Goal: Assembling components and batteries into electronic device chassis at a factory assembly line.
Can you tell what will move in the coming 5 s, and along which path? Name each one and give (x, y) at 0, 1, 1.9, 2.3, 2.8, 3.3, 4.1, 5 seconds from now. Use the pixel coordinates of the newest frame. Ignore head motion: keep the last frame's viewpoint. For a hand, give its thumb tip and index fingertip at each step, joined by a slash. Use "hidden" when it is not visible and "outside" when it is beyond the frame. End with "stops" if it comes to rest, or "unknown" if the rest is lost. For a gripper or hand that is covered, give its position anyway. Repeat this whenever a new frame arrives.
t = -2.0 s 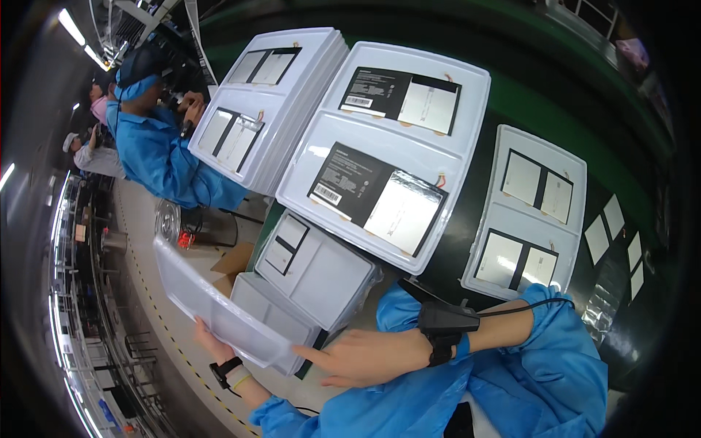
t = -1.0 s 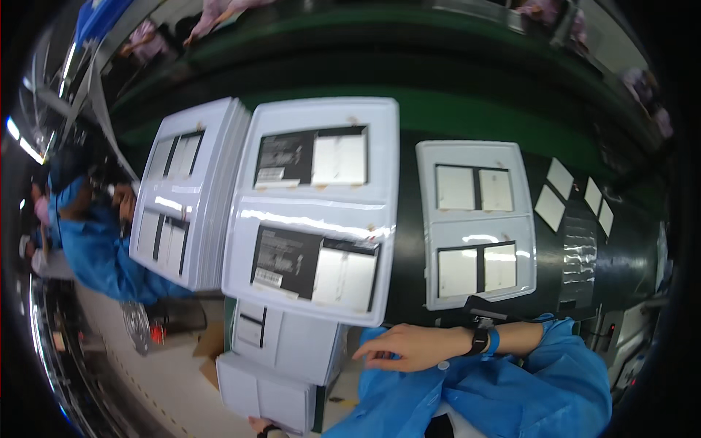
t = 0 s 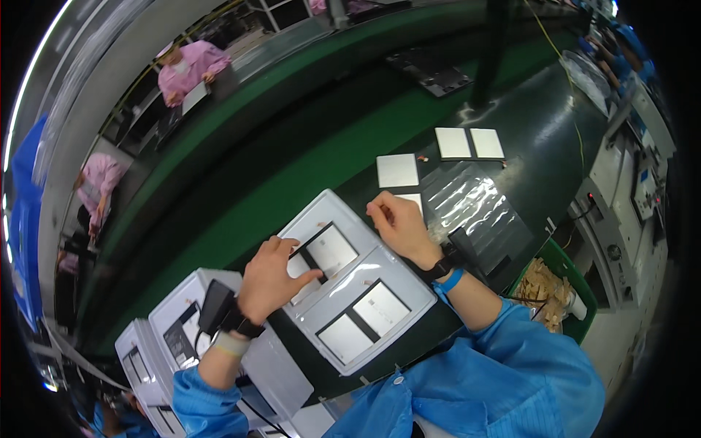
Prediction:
clear plastic backing sheet: (473, 214) (473, 214) (493, 254) (443, 210) (482, 272) (480, 241) (557, 301) (548, 303)
black tape strip: hidden hidden hidden (407, 291) (421, 283) outside outside outside
left hand: (313, 278)/(294, 249) (313, 259)/(302, 231) (407, 272)/(398, 244) (380, 225)/(372, 205) (407, 294)/(401, 277) (288, 19)/outside (390, 27)/(417, 1) outside
right hand: (371, 207)/(377, 215) (358, 238)/(358, 231) (501, 244)/(500, 243) (451, 290)/(446, 282) (431, 293)/(424, 285) (483, 253)/(483, 248) (553, 294)/(556, 286) (540, 295)/(545, 288)

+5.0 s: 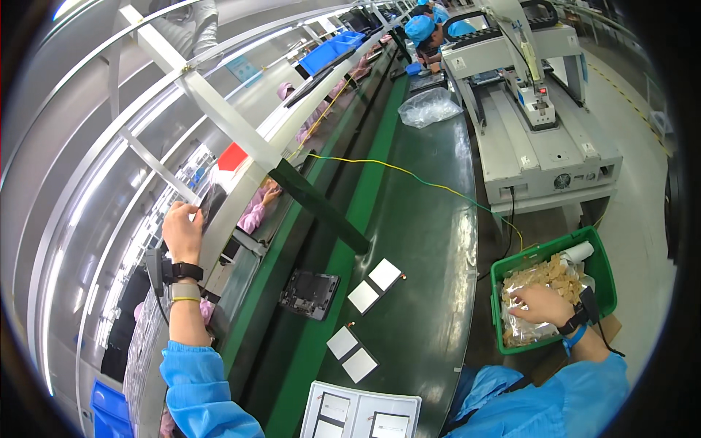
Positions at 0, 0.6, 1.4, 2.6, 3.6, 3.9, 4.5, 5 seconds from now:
sheet of black tape strips: (211, 203) (218, 214) (409, 346) (427, 352) (427, 333) (430, 325) stops
black tape strip: hidden hidden hidden (387, 388) (332, 432) (340, 437) (332, 407) (326, 411)
left hand: (199, 209)/(195, 213) (191, 244)/(192, 231) (398, 402)/(384, 388) (391, 403)/(388, 395) (325, 437)/(310, 426) outside/(315, 430) outside/(327, 433) outside/(328, 423)
right hand: (514, 312)/(519, 299) (438, 304)/(422, 302) (406, 387)/(406, 380) (398, 393)/(395, 390) (423, 372)/(420, 374) (400, 390)/(399, 395) (331, 404)/(334, 400) (328, 410)/(332, 404)

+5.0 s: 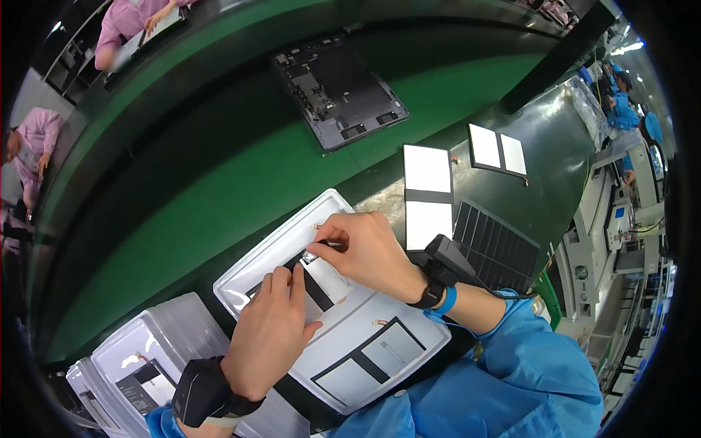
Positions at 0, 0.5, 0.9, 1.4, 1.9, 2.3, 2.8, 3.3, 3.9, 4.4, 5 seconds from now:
black tape strip: (312, 251) (309, 254) (314, 248) (322, 239) (329, 230) (339, 224) stops
black tablet chassis: (340, 91) (340, 91) (340, 91) (340, 91) (340, 91) (340, 91) (340, 91) (294, 103) (291, 91) (297, 127) (375, 135)
flat silver and black battery: (428, 197) (428, 197) (428, 197) (428, 197) (428, 197) (428, 197) (428, 197) (428, 197) (453, 189) (447, 190) (462, 127)
left hand: (317, 325)/(297, 273) (317, 326)/(297, 271) (321, 316)/(303, 258) (326, 316)/(306, 256) (333, 308)/(311, 247) (339, 305)/(317, 241) (339, 291)/(309, 237) (286, 164)/(239, 120) (244, 113)/(246, 108) (239, 111)/(246, 98) (401, 140)/(398, 92)
right hand: (314, 248)/(323, 240) (315, 251)/(323, 240) (319, 244)/(327, 235) (340, 230)/(344, 221) (345, 222)/(350, 214) (361, 241)/(354, 216) (365, 238)/(363, 199) (419, 229)/(430, 194) (429, 216)/(440, 183) (420, 243)/(421, 200) (506, 109)/(491, 109)

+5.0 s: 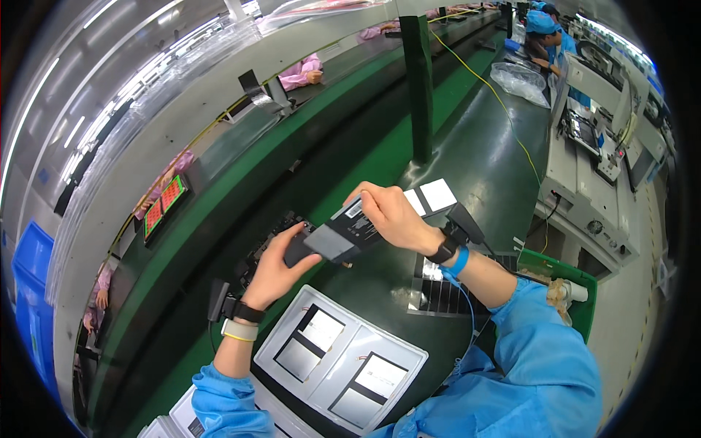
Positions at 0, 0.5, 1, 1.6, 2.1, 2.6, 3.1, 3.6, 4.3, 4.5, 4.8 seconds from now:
black tablet chassis: (274, 246) (274, 246) (274, 246) (274, 246) (274, 246) (255, 284) (252, 287) (247, 291) (242, 299) (244, 295) (236, 294)
flat silver and black battery: (334, 235) (250, 243) (273, 249) (286, 224) (267, 274) (262, 287) (259, 292) (257, 298) (249, 309) (246, 306) (235, 302)
left hand: (313, 257)/(302, 227) (249, 253)/(250, 243) (273, 270)/(265, 267) (280, 275)/(278, 277) (243, 290)/(233, 284) (256, 333)/(228, 289) (256, 332)/(230, 294) (252, 338)/(228, 299) (261, 331)/(232, 306) (263, 313)/(240, 282) (245, 320)/(218, 295)
right hand: (358, 202)/(354, 207) (317, 247)/(314, 245) (305, 232)/(302, 227) (315, 203)/(314, 198) (292, 244)/(280, 234) (278, 261)/(272, 254) (283, 289)/(268, 259) (287, 300)/(266, 263) (272, 317)/(251, 289) (264, 291)/(258, 272) (296, 264)/(305, 249)

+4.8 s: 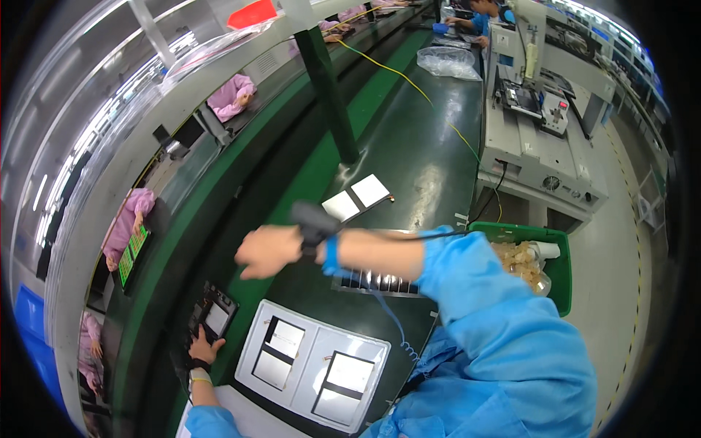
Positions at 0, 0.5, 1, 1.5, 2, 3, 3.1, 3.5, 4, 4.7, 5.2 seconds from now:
sheet of black tape strips: (378, 274) (378, 274) (378, 274) (392, 258) (387, 268) (376, 293) (388, 278) (379, 277) stops
black tape strip: hidden hidden hidden hidden hidden (298, 379) (313, 383) (370, 382) (353, 365) (340, 365) (340, 364)
black tablet chassis: (212, 315) (196, 344) stops
flat silver and black battery: (214, 323) (197, 348) stops
left hand: (226, 339)/(198, 319) (223, 396)/(204, 370) outside outside (386, 380)/(375, 364) (281, 396)/(286, 385) (284, 399)/(290, 386) (382, 394)/(335, 372) (359, 390)/(332, 383) (347, 393)/(339, 382) (347, 392)/(338, 380)
right hand: (252, 274)/(260, 260) (397, 198)/(370, 174) (393, 191)/(364, 173) (411, 245)/(403, 208) (393, 253)/(398, 242) (385, 261)/(377, 255) (391, 246)/(384, 239) (362, 366)/(373, 367) (353, 369)/(359, 360) (340, 363)/(348, 356) (341, 363)/(347, 356)

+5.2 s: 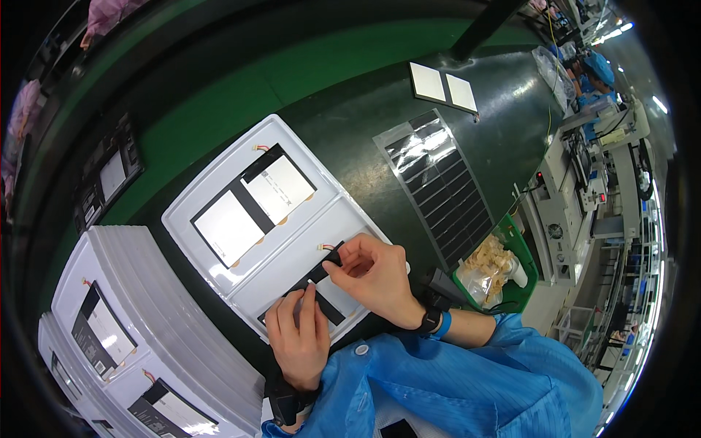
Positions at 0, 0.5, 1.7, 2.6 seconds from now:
black tape strip: (262, 162) (262, 162) (262, 162) (116, 238)
black tape strip: (324, 265) (326, 263) (313, 262) (288, 367)
white plastic tray with two batteries: (282, 231) (282, 231) (282, 231) (223, 339)
flat silver and black battery: (253, 205) (253, 205) (253, 205) (132, 317)
left hand: (312, 308)/(311, 288) (314, 310)/(314, 283) (300, 314)/(279, 285) (194, 423)/(172, 393)
right hand: (329, 266)/(340, 259) (335, 261)/(345, 253) (366, 230)/(370, 215) (384, 338)/(347, 270)

